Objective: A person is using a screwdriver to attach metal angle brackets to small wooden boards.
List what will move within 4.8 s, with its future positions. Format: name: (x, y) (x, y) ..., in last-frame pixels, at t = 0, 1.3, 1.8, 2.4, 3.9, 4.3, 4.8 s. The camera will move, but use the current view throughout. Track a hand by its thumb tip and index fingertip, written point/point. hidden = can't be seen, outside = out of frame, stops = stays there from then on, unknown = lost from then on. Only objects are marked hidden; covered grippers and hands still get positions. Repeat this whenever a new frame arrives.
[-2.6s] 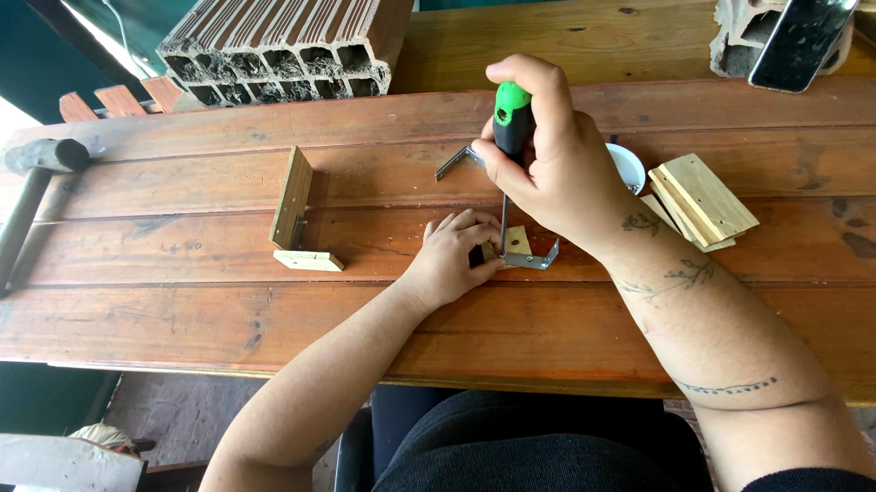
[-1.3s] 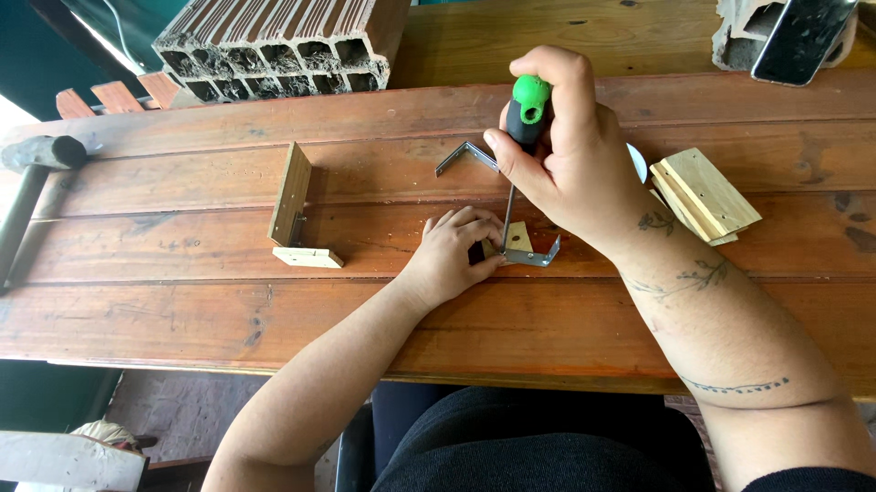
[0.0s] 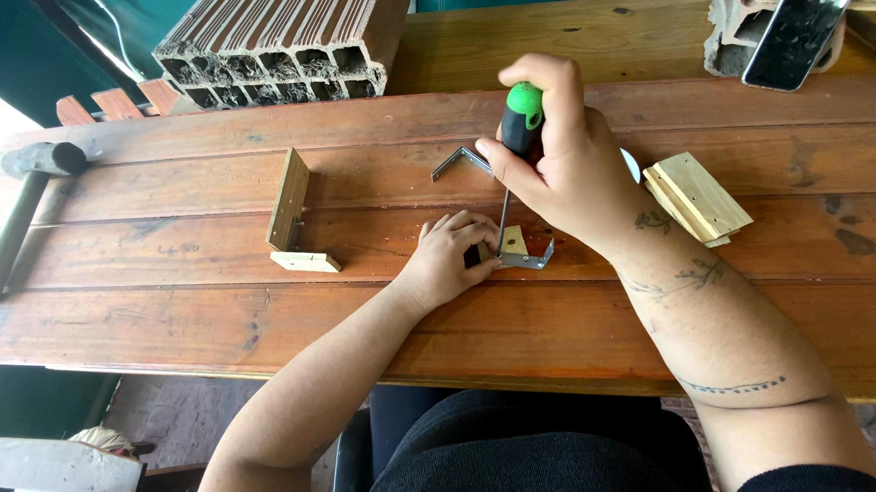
green and black screwdriver: (516, 148) (496, 161) (516, 160) (514, 155) (522, 152) (509, 158) (520, 153)
right hand: (483, 150)/(513, 81) (494, 157)/(475, 98) (491, 161)/(506, 90) (492, 166)/(501, 102) (491, 140)/(530, 106) (494, 175)/(501, 100) (508, 158)/(526, 92)

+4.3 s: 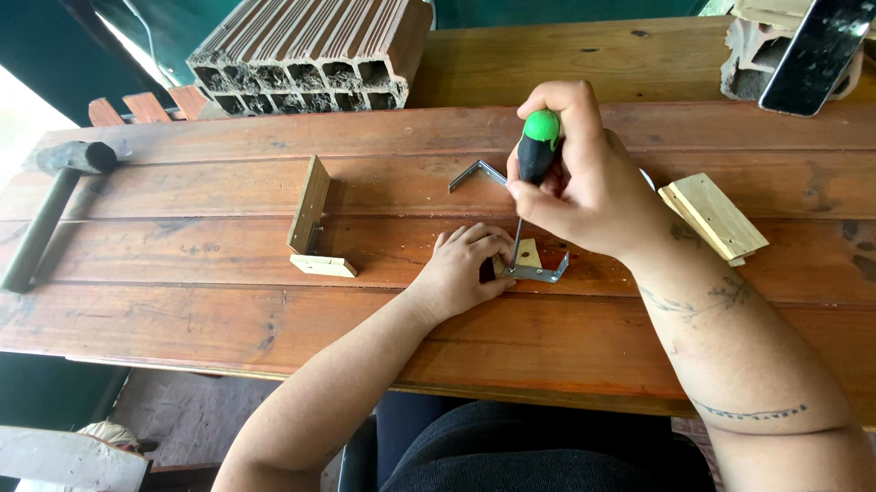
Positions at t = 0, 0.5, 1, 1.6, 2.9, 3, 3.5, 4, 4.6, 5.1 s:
green and black screwdriver: (531, 174) (542, 168) (540, 165) (545, 158) (569, 257) (570, 258) (566, 261) (560, 264) (555, 272) (557, 271)
metal angle bracket: (542, 273) (541, 272) (543, 267) (542, 269) (527, 273) (528, 273) (528, 274) (527, 276) (522, 280) (521, 280)
left hand: (509, 285)/(506, 265) (514, 282)/(505, 263) (520, 280)/(502, 265) (526, 279)/(515, 253) (510, 284)/(508, 258) (511, 282)/(508, 258) (514, 282)/(510, 259) (511, 281)/(512, 263) (510, 272)/(501, 264) (500, 270)/(508, 262)
right hand: (516, 189)/(526, 118) (530, 173)/(550, 111) (521, 172)/(539, 120) (524, 160)/(546, 109) (560, 274)/(552, 262) (561, 276)/(555, 265) (559, 275)/(559, 265) (555, 276)/(553, 268) (552, 285)/(552, 276) (552, 285)/(551, 276)

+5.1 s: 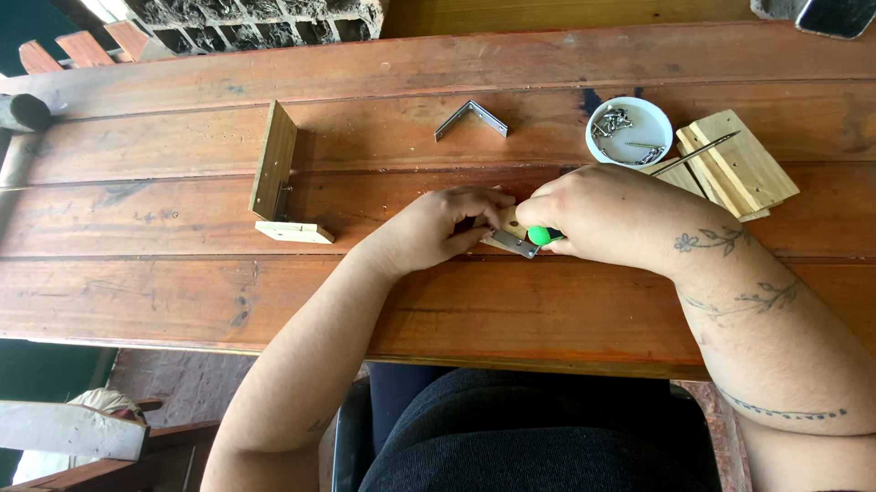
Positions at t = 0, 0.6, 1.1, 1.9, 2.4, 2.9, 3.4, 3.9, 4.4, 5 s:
green and black screwdriver: (557, 234) (556, 234) (555, 240) (560, 231) (559, 233) (557, 231) (602, 216) (587, 168) (563, 169) (563, 169)
left hand: (492, 233)/(502, 225) (495, 237)/(492, 220) (492, 246)/(500, 221) (502, 244)/(504, 225) stops
right hand: (552, 249)/(551, 239) (551, 251)/(552, 241) (550, 254)/(545, 246) (555, 247)/(550, 239) (552, 248)/(548, 241) (553, 247)/(547, 238) (583, 213)/(592, 225) (589, 226)/(584, 206) (631, 178)/(611, 164) (605, 133)/(599, 125)

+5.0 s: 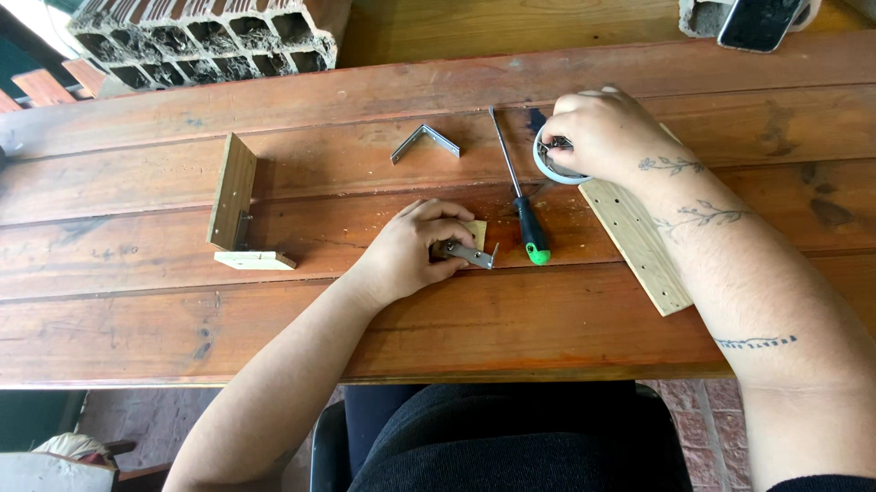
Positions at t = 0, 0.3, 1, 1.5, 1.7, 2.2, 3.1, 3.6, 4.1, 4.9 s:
left hand: (463, 263)/(472, 251) (465, 263)/(471, 252) (470, 268)/(472, 242) (475, 271)/(469, 233) (471, 272)/(466, 245) (472, 270)/(464, 248) (473, 267)/(468, 246) (473, 268)/(466, 245) (472, 269)/(465, 244) (482, 264)/(467, 243)
right hand: (553, 149)/(547, 142) (556, 145)/(554, 150) (481, 247)/(478, 247) (486, 249)/(486, 252) (487, 240)/(495, 246) (488, 245)/(493, 252) (483, 243)/(494, 250) (480, 249)/(493, 249) (485, 251)/(495, 253) (482, 244)/(496, 248)

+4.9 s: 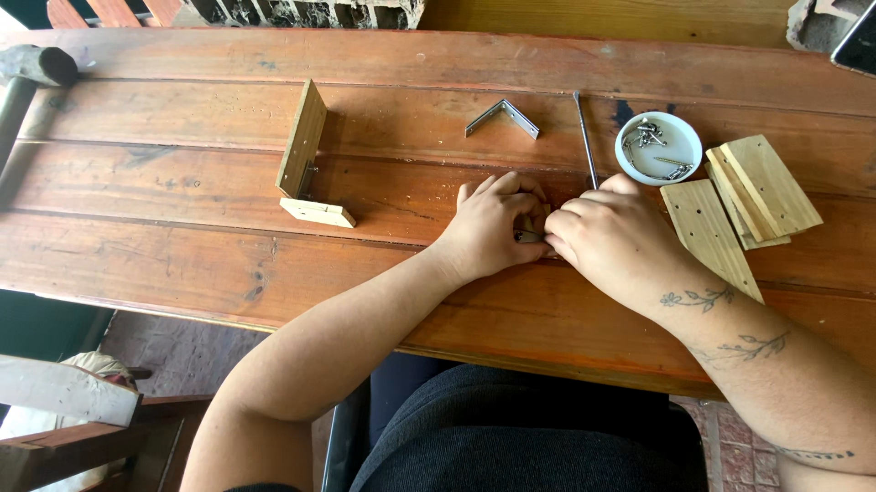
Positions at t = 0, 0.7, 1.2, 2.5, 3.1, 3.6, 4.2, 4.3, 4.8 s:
green and black screwdriver: (594, 178) (594, 178) (597, 191) (671, 144) (674, 138) (654, 133) (667, 131) (676, 124) (653, 128)
metal angle bracket: (530, 238) (568, 239) (563, 238) stops
left hand: (545, 253)/(533, 229) (558, 243)/(551, 231) (551, 238)/(542, 231) stops
right hand: (552, 233)/(567, 239) (575, 212)/(576, 203) (623, 229)/(585, 216) (662, 120)/(732, 55) (659, 116)/(730, 56) (634, 115)/(698, 15) (643, 106)/(704, 29) (658, 98)/(729, 20) (617, 112)/(686, 32)

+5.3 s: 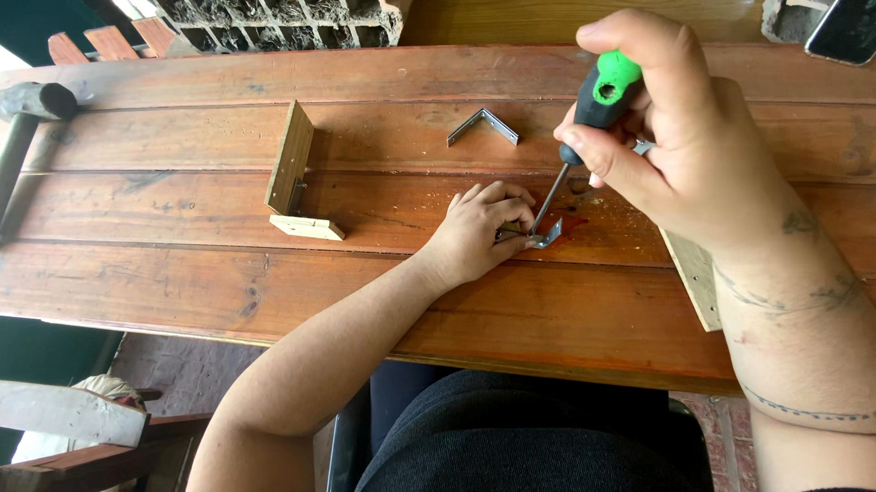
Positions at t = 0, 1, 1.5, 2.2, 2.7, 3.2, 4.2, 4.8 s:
green and black screwdriver: (579, 142) (587, 144) (597, 126) (598, 130) (588, 132) (587, 131) (588, 126) (578, 135)
left hand: (532, 242)/(524, 234) (530, 240)/(528, 234) (533, 243)/(525, 233) (534, 244)/(526, 234) (534, 261)/(527, 232) (534, 246)/(530, 222) stops
right hand: (570, 133)/(592, 49) (604, 118)/(613, 56) (583, 110)/(634, 16) (583, 113)/(634, 55) (602, 121)/(607, 32) (588, 119)/(602, 29) (544, 139)/(604, 16) (558, 138)/(586, 48)

